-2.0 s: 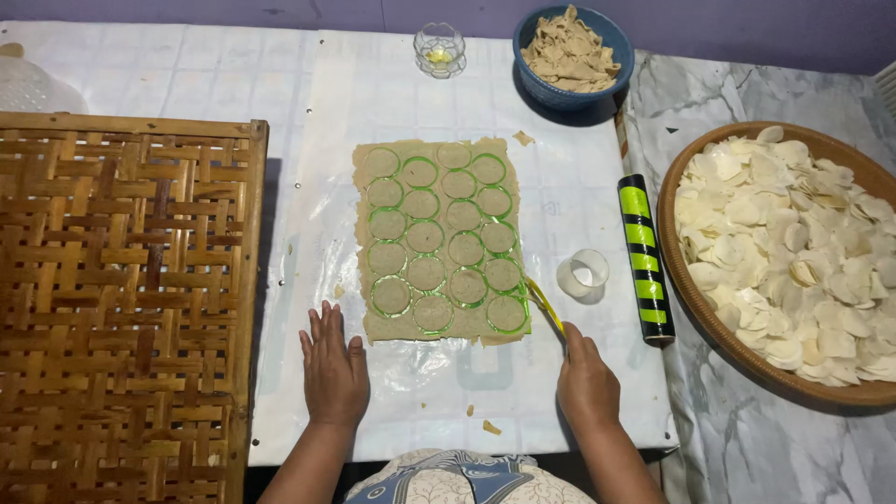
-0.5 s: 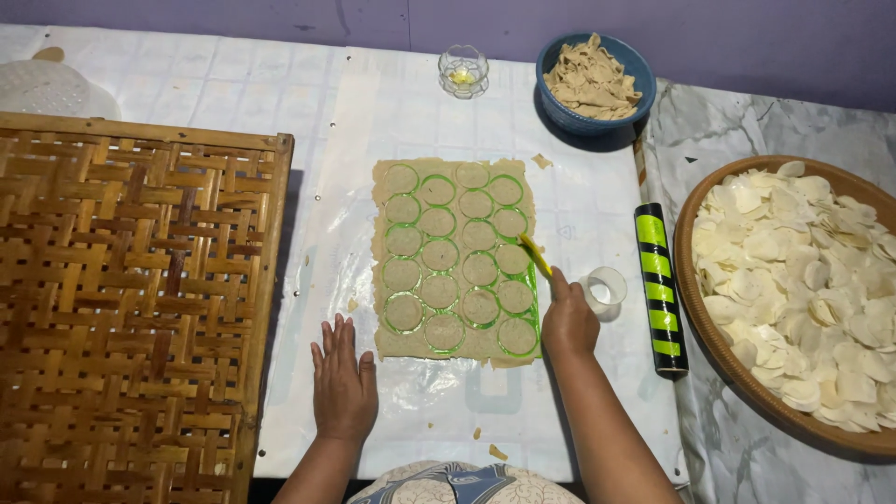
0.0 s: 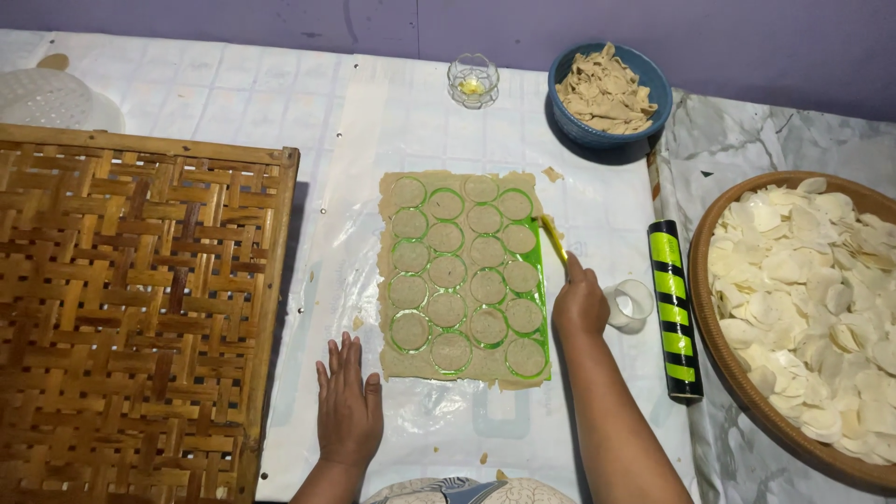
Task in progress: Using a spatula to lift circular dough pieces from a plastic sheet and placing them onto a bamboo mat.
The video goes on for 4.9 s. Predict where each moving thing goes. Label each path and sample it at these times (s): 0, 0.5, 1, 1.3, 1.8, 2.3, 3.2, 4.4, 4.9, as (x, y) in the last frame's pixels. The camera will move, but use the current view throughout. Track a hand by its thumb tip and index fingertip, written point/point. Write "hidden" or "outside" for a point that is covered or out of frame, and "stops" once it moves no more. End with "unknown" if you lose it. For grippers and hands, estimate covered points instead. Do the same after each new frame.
yellow spatula: (554, 239) (546, 201) (550, 192) (513, 169) (479, 166) (487, 157) (449, 169) (451, 164) (393, 194)
ragged dough trimmings: (538, 211) (532, 180) (536, 174) (496, 156) (455, 157) (461, 151) (421, 164) (412, 149) (392, 160)
right hand: (574, 285)/(570, 254) (562, 231)/(559, 215) (576, 210)/(563, 200) (540, 185)/(524, 174) (509, 169)/(493, 158) (515, 162)/(501, 146) (469, 178)/(460, 161) (467, 185)/(474, 182) (425, 196)/(424, 194)

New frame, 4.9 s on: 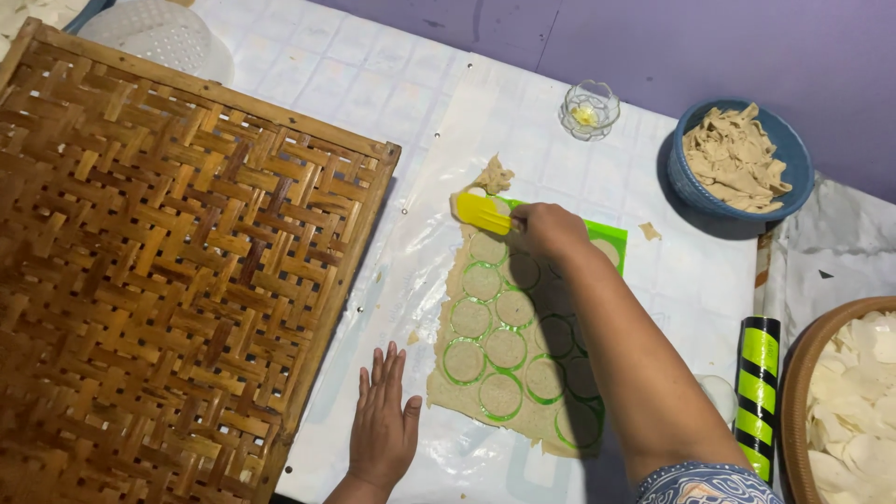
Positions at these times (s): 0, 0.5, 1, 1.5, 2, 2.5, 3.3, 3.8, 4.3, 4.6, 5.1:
yellow spatula: (484, 214) (639, 319) (635, 464) (632, 473) (619, 476) (605, 480) (551, 440) (518, 415) (508, 390) (536, 393) (622, 420)
round dough piece: (578, 424) (578, 424) (578, 424) (578, 424) (582, 433) (566, 442) (411, 347) (371, 203) (344, 176) stops
left hand: (417, 395)/(400, 353) (415, 400)/(400, 358) (419, 407)/(405, 365) (420, 413)/(407, 370) (388, 406)/(385, 367) (522, 460)/(545, 478) (399, 354)/(412, 343) (359, 198)/(363, 189) (332, 169)/(331, 165) (323, 166)/(330, 167) (397, 285)/(401, 256)
right hand: (518, 226)/(516, 222) (660, 374)/(654, 353) outside/(658, 490) outside/(648, 495) outside/(632, 497) outside (580, 492)/(572, 458) (548, 465)/(541, 434) (529, 442)/(528, 410) (560, 454)/(557, 417) (631, 479)/(635, 447)

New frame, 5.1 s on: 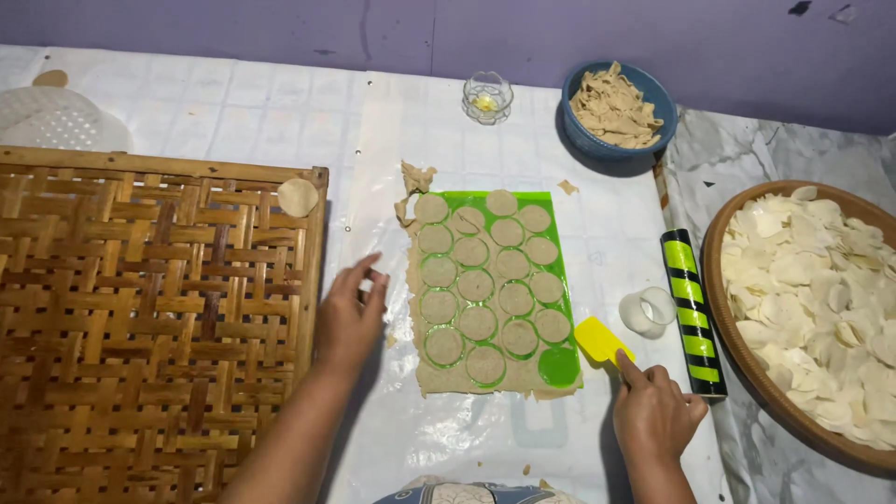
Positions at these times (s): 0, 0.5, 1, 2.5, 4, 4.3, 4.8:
yellow spatula: (603, 343) (596, 347) (576, 346) (496, 335) (567, 323) (566, 311) (517, 323)
round dough piece: (552, 326) (552, 326) (547, 322) (310, 232) (286, 235) stops
round dough piece: (546, 287) (546, 287) (546, 287) (546, 287) (546, 287) (540, 286) (485, 304)
left hand: (382, 281)/(376, 256) (434, 351)/(431, 327) (461, 369)/(459, 348) (292, 229)/(294, 228) (418, 344)/(405, 307) (430, 349)/(423, 319) (458, 303)/(479, 321)
right hand: (625, 388)/(620, 361) (621, 391)/(613, 366) (597, 381)/(591, 362) (532, 376)/(519, 349) (596, 357)/(586, 338) (583, 346)/(578, 325) (546, 362)/(537, 336)

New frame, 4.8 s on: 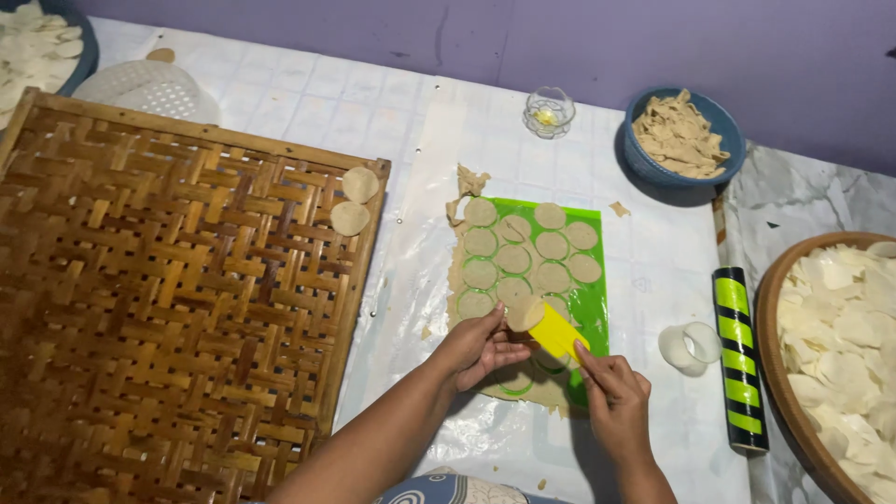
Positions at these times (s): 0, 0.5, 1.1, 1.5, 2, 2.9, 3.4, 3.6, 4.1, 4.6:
yellow spatula: (556, 333) (519, 331) (534, 337) (583, 325) (605, 308) (498, 325) (506, 311) (511, 314) (484, 327) (491, 324)
round dough piece: (524, 312) (377, 246) (329, 189) (319, 195) stops
round dough piece: (584, 267) (584, 267) (584, 267) (584, 267) (584, 267) (467, 310) (479, 291) (483, 293) (451, 312) (337, 243)
left hand: (500, 304)/(518, 326) (375, 248)/(379, 246) (322, 190)/(322, 188) (317, 194)/(286, 162) (395, 267)/(381, 235) (448, 302)/(455, 302) (428, 319)/(435, 315) (422, 328)/(430, 310) (439, 309)/(442, 305) (325, 240)/(325, 236)
right hand: (581, 377)/(575, 349) (554, 378)/(540, 345) (568, 385)/(555, 352) (607, 373)/(600, 345) (632, 344)/(619, 323) (536, 367)/(517, 337) (532, 354)/(522, 327) (539, 358)/(527, 329) (522, 372)/(504, 336) (527, 370)/(511, 336)

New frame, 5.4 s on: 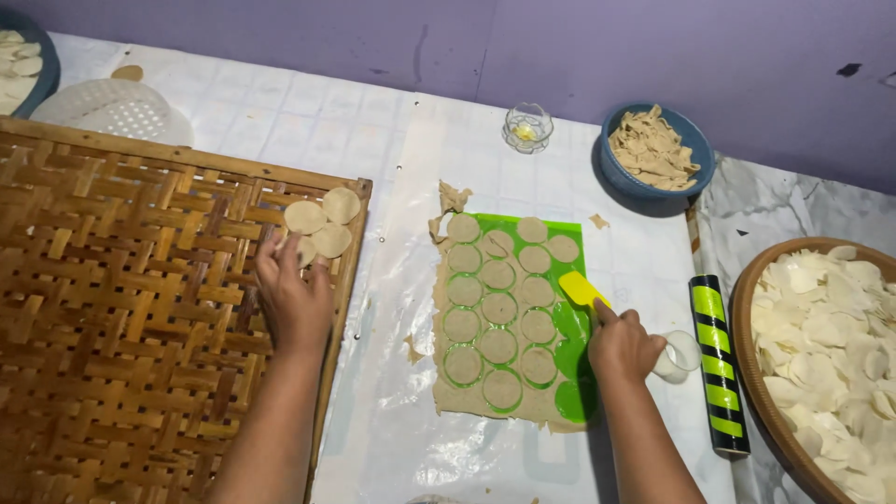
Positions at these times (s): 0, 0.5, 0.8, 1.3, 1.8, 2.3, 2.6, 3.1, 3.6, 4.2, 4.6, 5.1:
yellow spatula: (582, 291) (582, 268) (584, 257) (495, 300) (485, 312) (465, 313) (484, 316) (504, 316) (579, 281) (556, 269) (475, 308) (468, 313)
round dough piece: (563, 248) (562, 247) (567, 235) (464, 285) (452, 302) (417, 302) (275, 236) (269, 223) stops
round dough piece: (535, 259) (535, 259) (535, 259) (535, 259) (535, 259) (535, 259) (535, 259) (535, 259) (535, 259) (533, 253) (442, 300) (272, 223)
left hand: (323, 263)/(301, 237) (386, 316)/(378, 286) (421, 320)/(418, 294) (444, 310)/(448, 297) (416, 319)/(424, 308) (405, 306)/(406, 300) (273, 247)/(275, 237) (251, 223)/(256, 218) (304, 250)/(283, 225) (402, 303)/(400, 281) (423, 303)/(429, 293) (277, 235)/(268, 207)
right hand: (602, 327)/(593, 304) (598, 298)/(590, 278) (597, 289)/(595, 272) (523, 334)/(511, 309) (518, 352)/(500, 323) (505, 355)/(486, 326) (521, 361)/(506, 330) (539, 363)/(526, 332) (606, 313)/(592, 294) (579, 301)/(573, 282) (515, 348)/(494, 319) (509, 357)/(490, 324)

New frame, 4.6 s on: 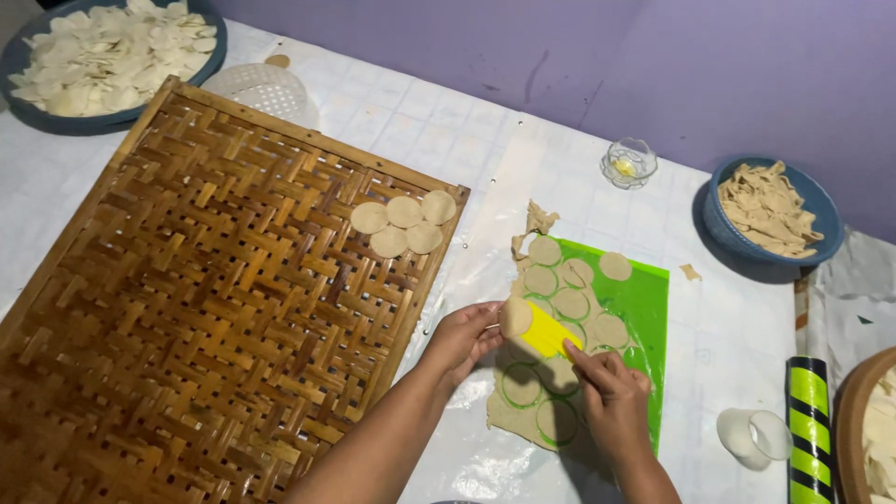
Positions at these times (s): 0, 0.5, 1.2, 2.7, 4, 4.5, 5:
yellow spatula: (546, 332) (536, 336) (589, 339) (559, 314) (611, 334) (693, 396) (663, 407)
round dough piece: (515, 316) (378, 213) (382, 187) stops
round dough piece: (615, 266) (615, 266) (615, 266) (524, 296) (421, 187) stops
left hand: (496, 315)/(503, 308) (381, 225)/(380, 199) (363, 182)/(361, 159) (493, 272)/(523, 297) (414, 175)/(421, 173) (445, 225)/(443, 182) (494, 381)/(494, 348)
right hand: (580, 382)/(564, 347) (570, 390)/(557, 352) (617, 392)/(608, 361) (599, 360)/(581, 330) (641, 392)/(633, 358) (715, 454)/(710, 423) (689, 457)/(685, 432)

